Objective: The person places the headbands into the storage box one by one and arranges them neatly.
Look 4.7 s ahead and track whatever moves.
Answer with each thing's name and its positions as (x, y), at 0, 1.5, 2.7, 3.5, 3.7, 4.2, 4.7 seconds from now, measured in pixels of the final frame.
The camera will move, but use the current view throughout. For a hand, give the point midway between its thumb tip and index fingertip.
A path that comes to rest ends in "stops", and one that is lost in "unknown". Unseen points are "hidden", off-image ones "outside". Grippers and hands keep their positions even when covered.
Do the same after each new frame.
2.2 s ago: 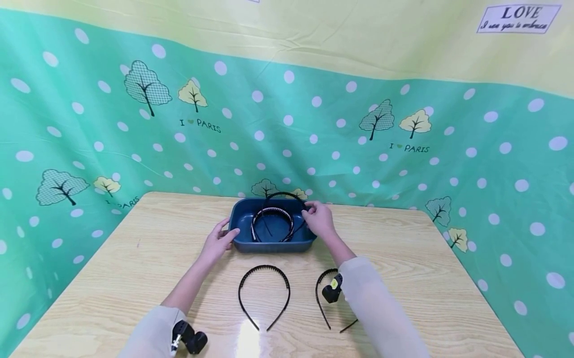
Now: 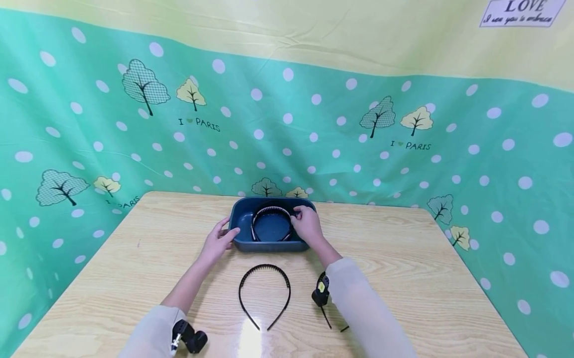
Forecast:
right hand: (289, 213) (286, 214) (299, 218) (321, 227) (327, 232) (336, 246) (339, 264)

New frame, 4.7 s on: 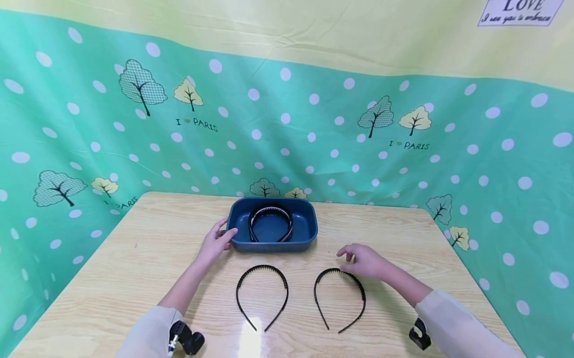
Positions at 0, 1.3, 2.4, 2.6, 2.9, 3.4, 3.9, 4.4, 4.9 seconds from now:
black toothed headband: (340, 296) (339, 297) (343, 297) (342, 295) (342, 289) (340, 281) (339, 274) (336, 266) (334, 259)
right hand: (337, 264) (342, 278) (345, 276) (345, 274) (346, 268) (344, 258) (343, 252) (340, 245) (339, 238)

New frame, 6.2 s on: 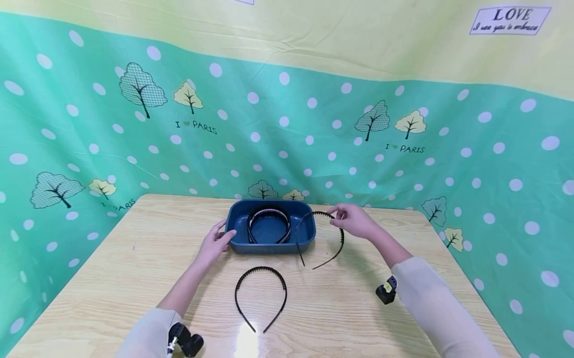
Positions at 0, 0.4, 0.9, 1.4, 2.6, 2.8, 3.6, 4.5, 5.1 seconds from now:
black toothed headband: (320, 238) (315, 230) (308, 221) (299, 212) (279, 212) (275, 214) (270, 218) stops
right hand: (326, 219) (322, 212) (315, 204) (309, 195) (286, 197) (283, 198) (277, 202) (278, 206) (278, 208)

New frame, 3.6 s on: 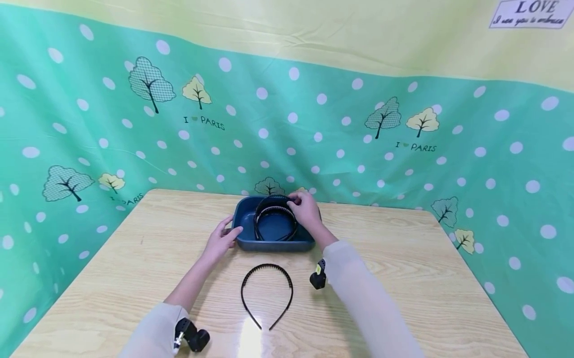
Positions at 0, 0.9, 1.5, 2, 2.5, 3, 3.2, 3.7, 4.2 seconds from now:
right hand: (284, 200) (285, 204) (285, 205) (285, 205) (288, 203) (289, 203) (289, 204) (291, 205) (294, 210)

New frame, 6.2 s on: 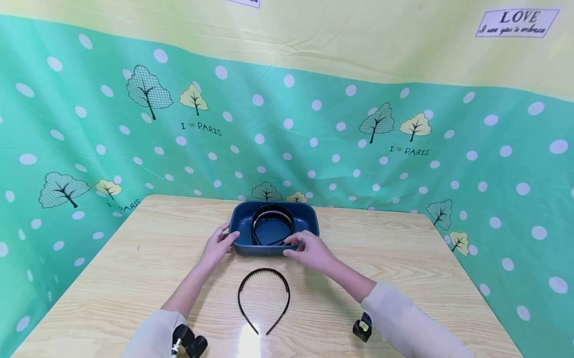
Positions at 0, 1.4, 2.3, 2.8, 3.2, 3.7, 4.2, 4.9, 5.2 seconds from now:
black toothed headband: (264, 297) (264, 297) (264, 298) (267, 298) (268, 299) (272, 295) (273, 294) (274, 289) (275, 287)
right hand: (281, 250) (274, 273) (273, 277) (274, 277) (275, 277) (279, 271) (279, 270) (281, 266) (282, 264)

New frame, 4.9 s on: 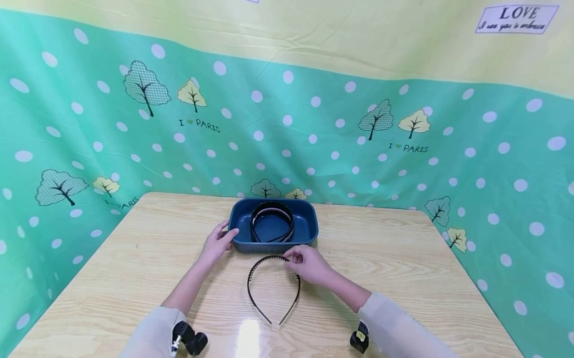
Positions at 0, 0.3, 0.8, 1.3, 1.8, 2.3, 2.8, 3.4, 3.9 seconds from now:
black toothed headband: (274, 286) (275, 284) (275, 276) (276, 265) (276, 244) (276, 229) (275, 220) (274, 219) (273, 224)
right hand: (281, 263) (281, 261) (284, 254) (286, 243) (287, 227) (288, 213) (287, 206) stops

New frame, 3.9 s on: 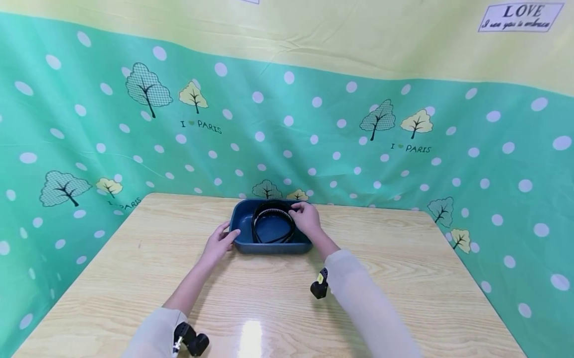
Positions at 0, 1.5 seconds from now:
right hand: (287, 209) (300, 202)

